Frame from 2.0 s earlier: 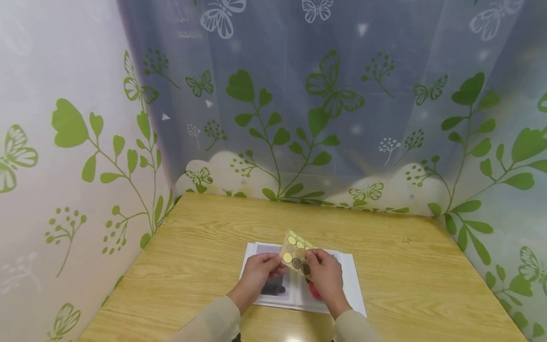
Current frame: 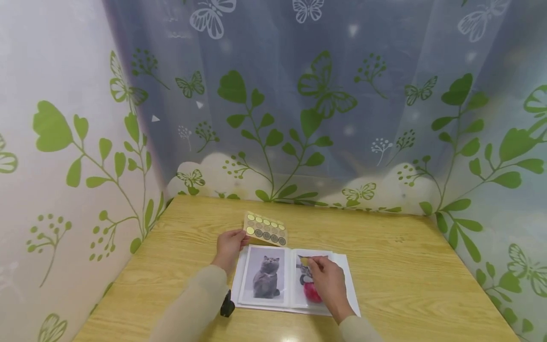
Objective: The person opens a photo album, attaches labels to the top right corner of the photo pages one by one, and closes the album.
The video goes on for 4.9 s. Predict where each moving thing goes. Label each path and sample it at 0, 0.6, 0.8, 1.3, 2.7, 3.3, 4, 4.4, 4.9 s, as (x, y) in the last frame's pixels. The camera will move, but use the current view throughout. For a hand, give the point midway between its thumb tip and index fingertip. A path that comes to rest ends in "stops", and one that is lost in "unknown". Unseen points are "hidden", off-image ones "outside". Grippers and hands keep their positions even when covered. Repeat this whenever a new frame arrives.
round gold sticker: (303, 260) (306, 262) (305, 262) (303, 261) (304, 259) (303, 254) (296, 250) (294, 249) (290, 250)
left hand: (247, 229) (250, 230) (250, 230) (255, 237) (269, 276) stops
right hand: (307, 256) (308, 256) (308, 256) (305, 255) (306, 253) (304, 248) (297, 244) (295, 243) (290, 245)

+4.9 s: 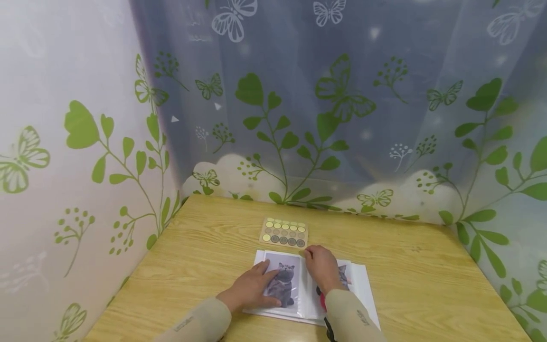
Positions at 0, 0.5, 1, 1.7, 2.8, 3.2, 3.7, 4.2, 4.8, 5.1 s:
right hand: (302, 248) (301, 252) (297, 257) (289, 264) (293, 266) (292, 263) (289, 263) (290, 264) (295, 265) (295, 265)

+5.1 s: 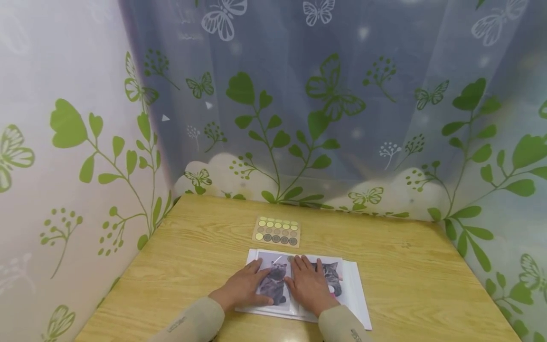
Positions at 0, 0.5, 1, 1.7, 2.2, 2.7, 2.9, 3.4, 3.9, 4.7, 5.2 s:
left hand: (271, 279) (271, 279) (271, 280) (271, 279) (272, 279) (270, 278) (268, 273) (256, 251) (254, 236) (257, 233) (259, 233)
right hand: (288, 263) (290, 259) (283, 258) (285, 262) (290, 263) (297, 260) (297, 258) (298, 251) (301, 246) (296, 245) (296, 246)

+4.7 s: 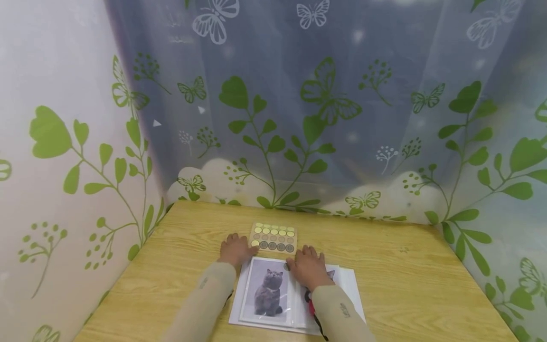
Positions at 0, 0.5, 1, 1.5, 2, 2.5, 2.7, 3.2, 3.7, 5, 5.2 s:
sheet of round gold stickers: (273, 238) (275, 239) (283, 241) (284, 240) (281, 240) (283, 239) (283, 237) (289, 236) (293, 238) (309, 251) (312, 253)
left hand: (253, 239) (254, 239) (260, 241) (259, 241) (260, 244) (261, 237) (262, 234) (266, 236) (269, 239) (291, 254) (294, 256)
right hand: (292, 251) (292, 253) (294, 249) (305, 248) (303, 249) (305, 246) (307, 245) (313, 244) (319, 248) (336, 268) (339, 270)

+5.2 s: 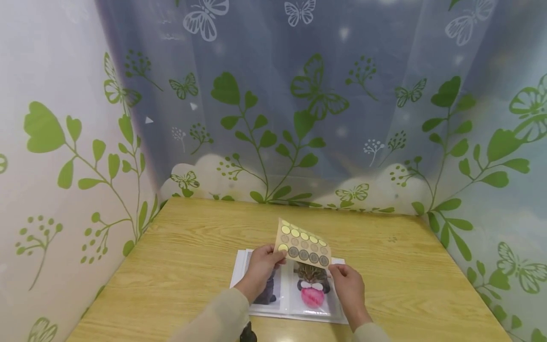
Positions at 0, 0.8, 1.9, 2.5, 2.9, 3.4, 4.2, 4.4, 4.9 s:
left hand: (286, 247) (289, 254) (294, 257) (295, 259) (296, 259) (295, 259) (292, 260) stops
right hand: (329, 260) (301, 254) (296, 258) (296, 260) (296, 261) (297, 261) (299, 262) stops

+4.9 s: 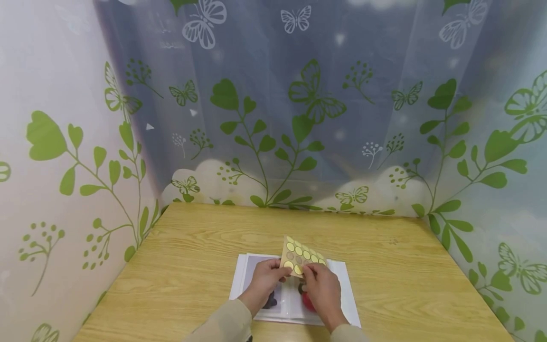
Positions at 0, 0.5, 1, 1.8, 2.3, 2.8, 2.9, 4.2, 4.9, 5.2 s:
sheet of round gold stickers: (302, 257) (297, 259) (285, 246) (272, 236) (272, 242) stops
round gold sticker: (302, 269) (312, 265) (318, 266) (325, 267) (326, 267) (328, 268) (328, 269) (333, 267) (336, 263) (332, 259)
left hand: (290, 264) (287, 261) (272, 246) (257, 234) (254, 236) (273, 247) (278, 252) (303, 288) stops
right hand: (302, 262) (311, 258) (320, 260) (328, 262) (330, 262) (331, 263) (332, 263) (337, 262) (338, 257) (334, 254)

